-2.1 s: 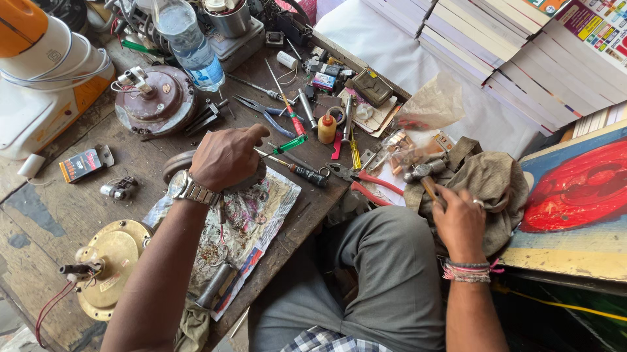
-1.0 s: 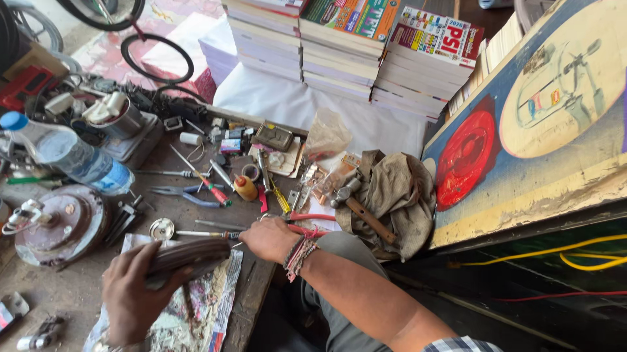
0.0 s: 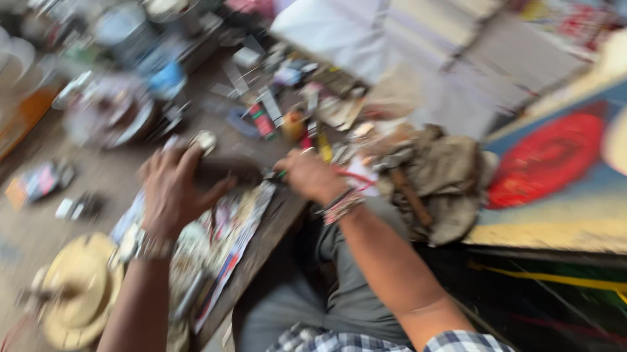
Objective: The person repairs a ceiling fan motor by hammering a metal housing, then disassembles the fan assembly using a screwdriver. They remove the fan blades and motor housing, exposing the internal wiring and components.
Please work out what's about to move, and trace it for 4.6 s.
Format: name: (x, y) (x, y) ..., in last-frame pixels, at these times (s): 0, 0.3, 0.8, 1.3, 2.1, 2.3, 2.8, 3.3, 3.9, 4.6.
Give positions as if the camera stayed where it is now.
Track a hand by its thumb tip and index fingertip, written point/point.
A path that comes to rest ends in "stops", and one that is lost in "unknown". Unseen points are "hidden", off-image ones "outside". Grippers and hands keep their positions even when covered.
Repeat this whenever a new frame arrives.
dark brown round fan motor housing: (220, 171) (204, 174) (187, 173) (183, 175) (188, 176) (183, 179) (184, 184) (187, 188) (188, 191) (181, 198)
small green screwdriver: (278, 175) (254, 176) (252, 176) (255, 170) (251, 176) (252, 188) (256, 200) (253, 188) (208, 193) (228, 203)
left hand: (232, 184)/(202, 149) (223, 171)/(191, 150) (188, 168)/(161, 149) (181, 168)/(155, 151) (188, 180)/(160, 156) (185, 180)/(160, 154) (177, 191)/(158, 164) (182, 190)/(162, 163) (202, 203)/(188, 169) (163, 206)/(137, 169)
right hand: (288, 177)/(277, 171) (277, 179)/(254, 175) (252, 183)/(243, 162) (277, 165)/(275, 156) (258, 182)/(263, 176) (264, 193)/(272, 187) (261, 211)/(271, 203) (259, 196)/(254, 182) (203, 209)/(200, 190) (212, 218)/(213, 183)

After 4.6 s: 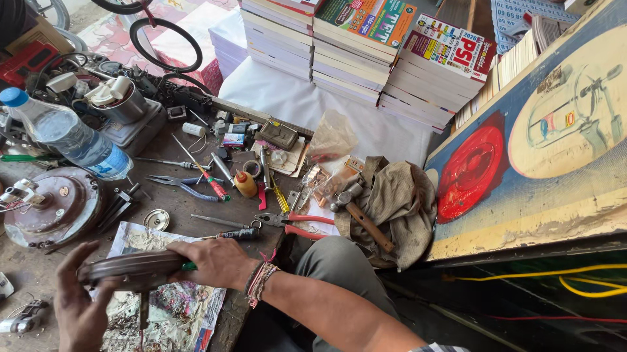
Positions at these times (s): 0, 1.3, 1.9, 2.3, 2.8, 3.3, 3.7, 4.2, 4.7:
dark brown round fan motor housing: (135, 271) (197, 270) (187, 272) (181, 279) (181, 278) (183, 273) (185, 281) (184, 282) (181, 284)
small green screwdriver: (188, 266) hidden (230, 223) (230, 217) (235, 204) (239, 199) (248, 211) stops
large black-handled screwdriver: (233, 235) (233, 235) (233, 235) (233, 235) (233, 235) (233, 235) (206, 234) (195, 222) (165, 239)
left hand: (115, 283)/(84, 250) (172, 263)/(157, 256) (184, 286)/(170, 271) (171, 274)/(168, 263) (173, 273)/(169, 268) (187, 257)/(172, 244) (188, 265)/(171, 248) (184, 263)/(170, 248) (181, 265)/(167, 249)
right hand: (171, 285)/(170, 248) (219, 249)/(247, 251) (231, 229)/(235, 217) (232, 218)/(236, 209) (238, 208)/(243, 200) (242, 217)/(245, 209) (229, 240)/(229, 230) (194, 233)/(201, 204) (162, 243)/(151, 210)

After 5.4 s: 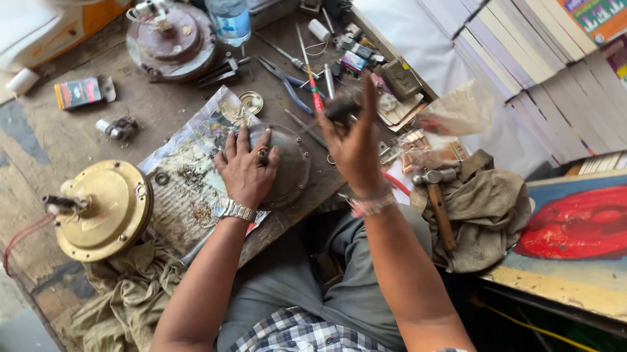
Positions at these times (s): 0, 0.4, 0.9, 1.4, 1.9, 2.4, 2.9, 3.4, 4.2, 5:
dark brown round fan motor housing: (268, 164) (267, 171) (267, 171) (266, 173) (267, 172) (264, 175) (275, 177) (267, 175) (268, 171) (272, 173)
large black-handled screwdriver: (335, 111) (329, 134) (336, 131) (324, 132) (323, 131) (310, 130) (336, 131) (334, 121) (341, 120) (331, 128)
left hand: (274, 150)/(267, 131) (275, 156)/(250, 134) (274, 154)/(256, 132) (274, 155)/(254, 133) (275, 155)/(255, 133) (271, 156)/(252, 136) (273, 170)/(275, 159) (263, 166)/(271, 156) (269, 163)/(264, 156) (276, 164)/(273, 159)
right hand: (324, 121)/(367, 82) (316, 141)/(356, 95) (326, 140)/(364, 87) (316, 147)/(343, 91) (317, 144)/(342, 92) (297, 139)/(309, 95) (304, 145)/(321, 97) (308, 138)/(314, 96) (305, 138)/(325, 89) (310, 140)/(328, 100)

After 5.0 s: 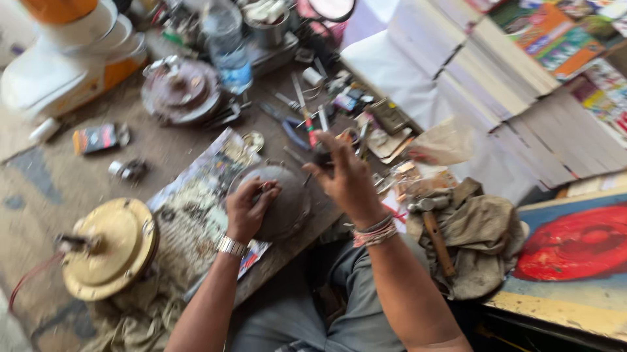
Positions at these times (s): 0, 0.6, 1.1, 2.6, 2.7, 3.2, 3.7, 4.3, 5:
large black-handled screwdriver: (321, 154) (317, 147) (317, 149) (437, 153) (439, 163) (429, 157) (430, 158) (428, 156) (313, 209)
right hand: (304, 167)/(320, 131) (306, 161)/(316, 121) (299, 159)/(322, 120) (415, 165)/(392, 165) (413, 166)/(394, 169) (402, 162)/(386, 166) (406, 166)/(388, 166) (402, 166)/(385, 163) (308, 224)/(316, 208)

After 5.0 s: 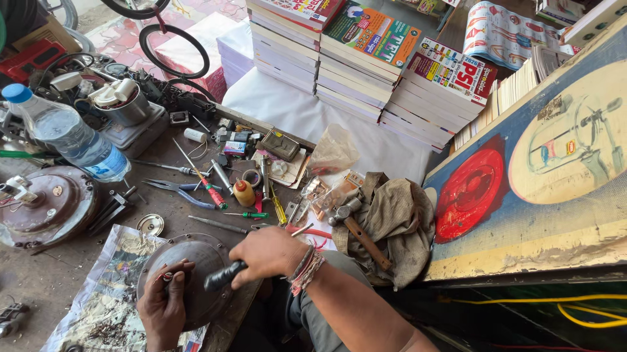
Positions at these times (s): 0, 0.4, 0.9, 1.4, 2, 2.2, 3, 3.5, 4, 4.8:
large black-handled screwdriver: (238, 269) (221, 280) (223, 257) (229, 246) (234, 254) (231, 254) (226, 253) (228, 253) (210, 230) (226, 249)
right hand: (236, 288)/(242, 265) (221, 300)/(225, 276) (224, 273)/(233, 251) (227, 258)/(237, 241) (231, 266)/(242, 252) (231, 264)/(243, 250) (232, 264)/(242, 249) (230, 262)/(242, 248) (213, 246)/(213, 222) (226, 261)/(238, 244)

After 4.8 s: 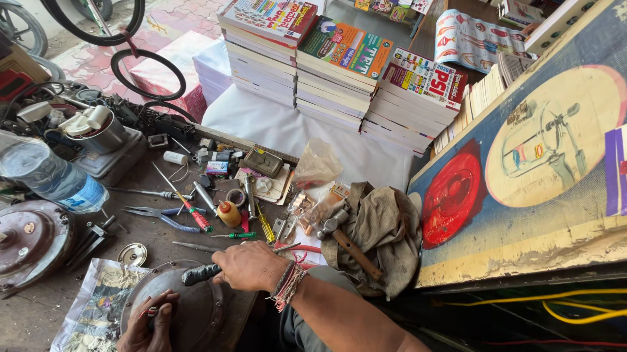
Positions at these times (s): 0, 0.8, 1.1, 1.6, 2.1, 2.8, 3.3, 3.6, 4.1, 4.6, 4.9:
dark brown round fan motor housing: (171, 307) (179, 309) (180, 309) (178, 311) (177, 307) (177, 305) (178, 303) (176, 307) (174, 308) (189, 310) (183, 313)
large black-handled screwdriver: (215, 271) (205, 252) (217, 239) (225, 221) (205, 255) (200, 250) (200, 250) (198, 250) (194, 249) (207, 241) (212, 241)
left hand: (167, 303)/(165, 294) (183, 299)/(173, 294) (186, 298)/(175, 292) (182, 301)/(171, 294) (183, 298)/(173, 294) (183, 299)/(172, 294) (181, 297)/(172, 293) (183, 300)/(171, 296) (180, 299)/(168, 297) (188, 294)/(179, 289) (184, 297)/(175, 291)
right hand: (215, 283)/(227, 265) (201, 265)/(204, 243) (201, 253)/(202, 232) (212, 241)/(233, 189) (193, 273)/(203, 229) (191, 273)/(202, 220) (192, 273)/(204, 220) (189, 273)/(196, 220) (186, 273)/(193, 222) (197, 264)/(205, 214) (201, 260)/(213, 211)

